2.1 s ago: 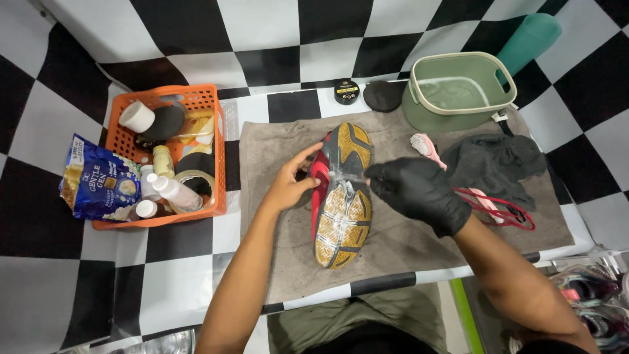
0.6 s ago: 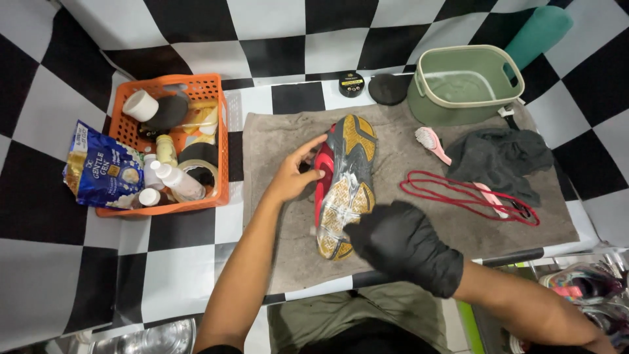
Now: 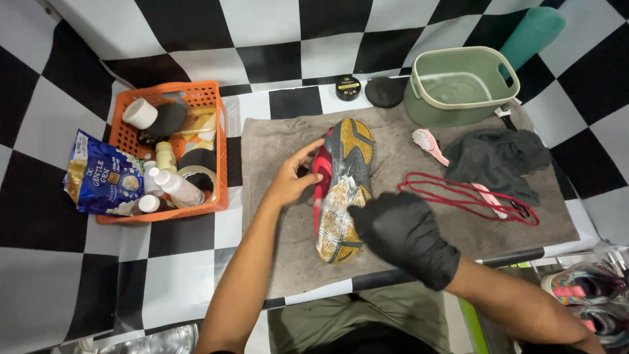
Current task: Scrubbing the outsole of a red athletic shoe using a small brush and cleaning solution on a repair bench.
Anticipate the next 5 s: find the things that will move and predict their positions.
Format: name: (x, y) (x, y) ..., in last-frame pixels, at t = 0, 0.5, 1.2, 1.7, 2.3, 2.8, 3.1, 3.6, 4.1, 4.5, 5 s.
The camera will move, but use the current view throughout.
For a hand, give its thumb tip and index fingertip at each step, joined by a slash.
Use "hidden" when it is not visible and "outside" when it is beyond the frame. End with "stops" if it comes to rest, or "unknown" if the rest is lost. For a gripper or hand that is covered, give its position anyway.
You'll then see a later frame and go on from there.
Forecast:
clear-handled toothbrush: (349, 209) (363, 222) (363, 237) (366, 244) (380, 230) (384, 228) (373, 251) (406, 217) (475, 86) (464, 86) (403, 186)
left hand: (324, 179)/(324, 138) (321, 181)/(322, 142) (319, 177)/(329, 153) (332, 192)/(322, 152) (321, 193)/(314, 138) (321, 192)/(313, 137) (319, 192)/(312, 138) (324, 192)/(316, 139) (347, 260)/(316, 219) (347, 266)/(316, 225) (353, 263)/(313, 216)
right hand: (360, 232)/(364, 226) (370, 232)/(382, 232) (366, 243)/(365, 231) (368, 252)/(368, 240) (387, 237)/(385, 223) (393, 236)/(393, 223) (388, 252)/(387, 238) (418, 229)/(417, 213) (484, 90)/(482, 85) (473, 82)/(472, 88) (421, 189)/(413, 184)

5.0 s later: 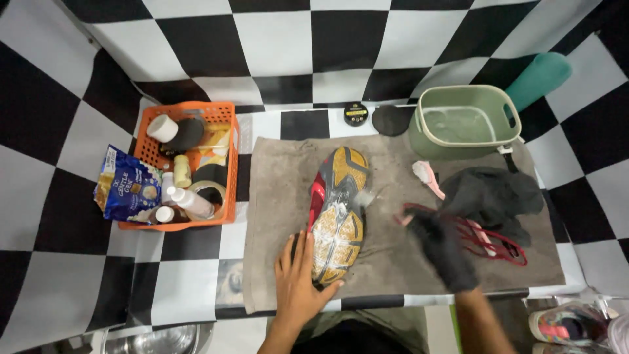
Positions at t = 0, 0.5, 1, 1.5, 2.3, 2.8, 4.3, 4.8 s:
clear-handled toothbrush: (395, 214) (364, 236) (361, 235) (356, 248) (361, 225) (357, 250) (355, 278) (365, 273)
left hand: (343, 280)/(309, 234) (343, 278)/(309, 234) (343, 279)/(309, 236) (343, 279)/(310, 235) (343, 282)/(308, 243) (344, 283)/(307, 248) (340, 283)/(309, 238) (343, 281)/(309, 241)
right hand: (411, 219)/(405, 213) (370, 245)/(370, 240) (367, 242)/(368, 236) (364, 249)/(363, 243) (366, 240)/(364, 230) (364, 259)/(364, 249) (360, 281)/(361, 269) (375, 276)/(373, 267)

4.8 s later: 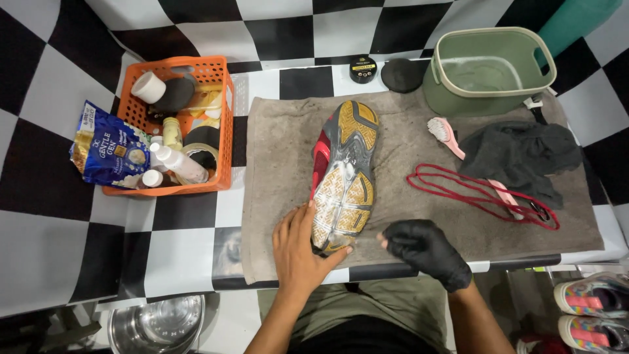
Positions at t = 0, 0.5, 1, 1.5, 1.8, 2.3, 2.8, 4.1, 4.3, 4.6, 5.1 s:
clear-handled toothbrush: (374, 240) (388, 224) (396, 199) (404, 198) (401, 217) (399, 205) (395, 183) (377, 155) (375, 147) (371, 155) (456, 61)
right hand: (386, 243)/(384, 233) (397, 226)/(396, 221) (400, 211)/(400, 204) (412, 211)/(413, 205) (415, 215)/(415, 214) (407, 209)/(409, 206) (397, 192)/(398, 188) (382, 161)/(381, 157) (379, 157)/(383, 151) (373, 150)/(375, 146) (471, 81)/(464, 76)

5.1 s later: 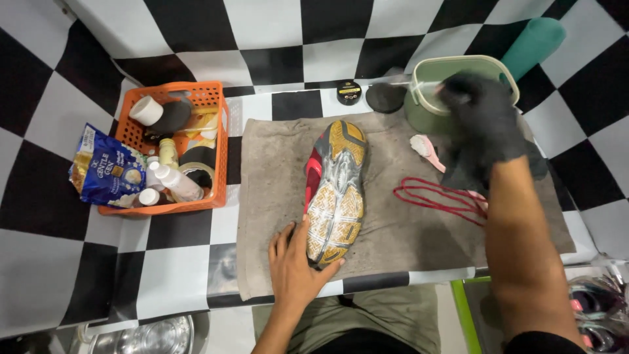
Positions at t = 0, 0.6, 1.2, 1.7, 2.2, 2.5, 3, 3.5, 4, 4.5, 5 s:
red and grey athletic shoe: (336, 191) (336, 190) (335, 190) (330, 190) (330, 188) (327, 187) (323, 188) (325, 186) stops
clear-handled toothbrush: (429, 86) (462, 82) (422, 194) (375, 246) (370, 257) (371, 253) (380, 231) (383, 209) (375, 215) (381, 210) (375, 198)
left hand: (342, 260)/(305, 218) (342, 259)/(304, 217) (339, 261)/(301, 216) (338, 257)/(297, 217) stops
right hand: (442, 102)/(436, 98) (473, 88)/(476, 81) (429, 196)/(429, 185) (380, 249)/(381, 242) (379, 259)/(381, 258) (378, 257)/(378, 248) (384, 244)/(386, 236) (389, 225)/(390, 217) (387, 216)/(388, 209) (392, 213)/(391, 208) (380, 210)/(385, 205)

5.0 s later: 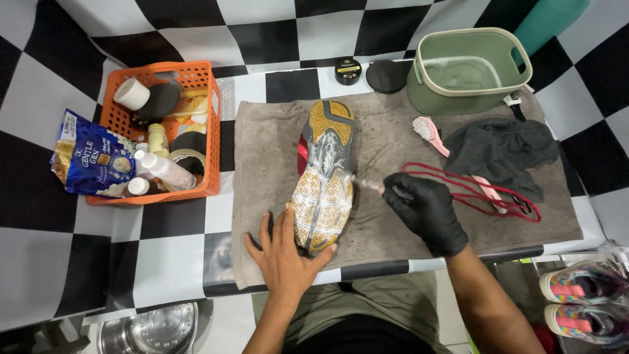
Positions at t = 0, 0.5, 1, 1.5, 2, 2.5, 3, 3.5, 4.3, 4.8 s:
clear-handled toothbrush: (374, 186) (366, 210) (348, 250) (365, 248) (365, 245) (346, 261) (372, 236) (367, 224) (383, 169) (375, 154)
right hand: (379, 199)/(384, 193) (371, 226)/(374, 215) (360, 255)/(358, 246) (373, 250)/(370, 244) (374, 252)/(372, 245) (356, 263)/(358, 255) (378, 242)/(380, 236) (376, 224)/(378, 214) (392, 172)/(397, 171) (382, 163)/(379, 160)

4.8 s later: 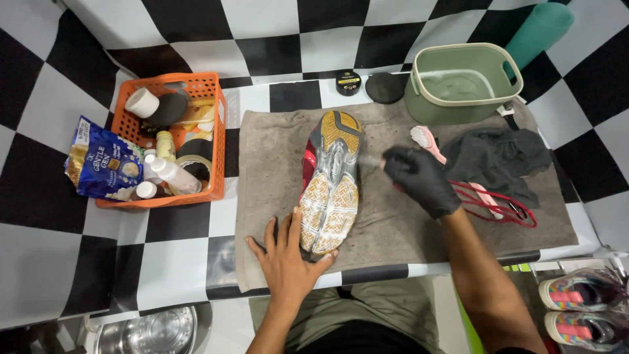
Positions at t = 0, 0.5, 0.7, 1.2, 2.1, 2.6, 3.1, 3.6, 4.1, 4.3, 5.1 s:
red and grey athletic shoe: (330, 183) (331, 183) (331, 183) (333, 183) (351, 186) stops
clear-handled toothbrush: (375, 161) (371, 152) (365, 159) (358, 162) (479, 79) (444, 146) (404, 207) (401, 229) (396, 238) (403, 212) (401, 200)
left hand: (336, 254)/(296, 210) (335, 253)/(296, 210) (335, 254)/(296, 209) (337, 254)/(298, 210) (345, 258)/(341, 215) (359, 256)/(344, 217) stops
right hand: (383, 170)/(380, 168) (373, 166)/(372, 159) (368, 167)/(369, 165) (365, 164)/(364, 159) (487, 87)/(489, 84) (460, 149)/(453, 142) (414, 214)/(412, 207) (415, 224)/(413, 222) (412, 233)/(415, 230) (415, 218)/(416, 213) (413, 201)/(411, 199)

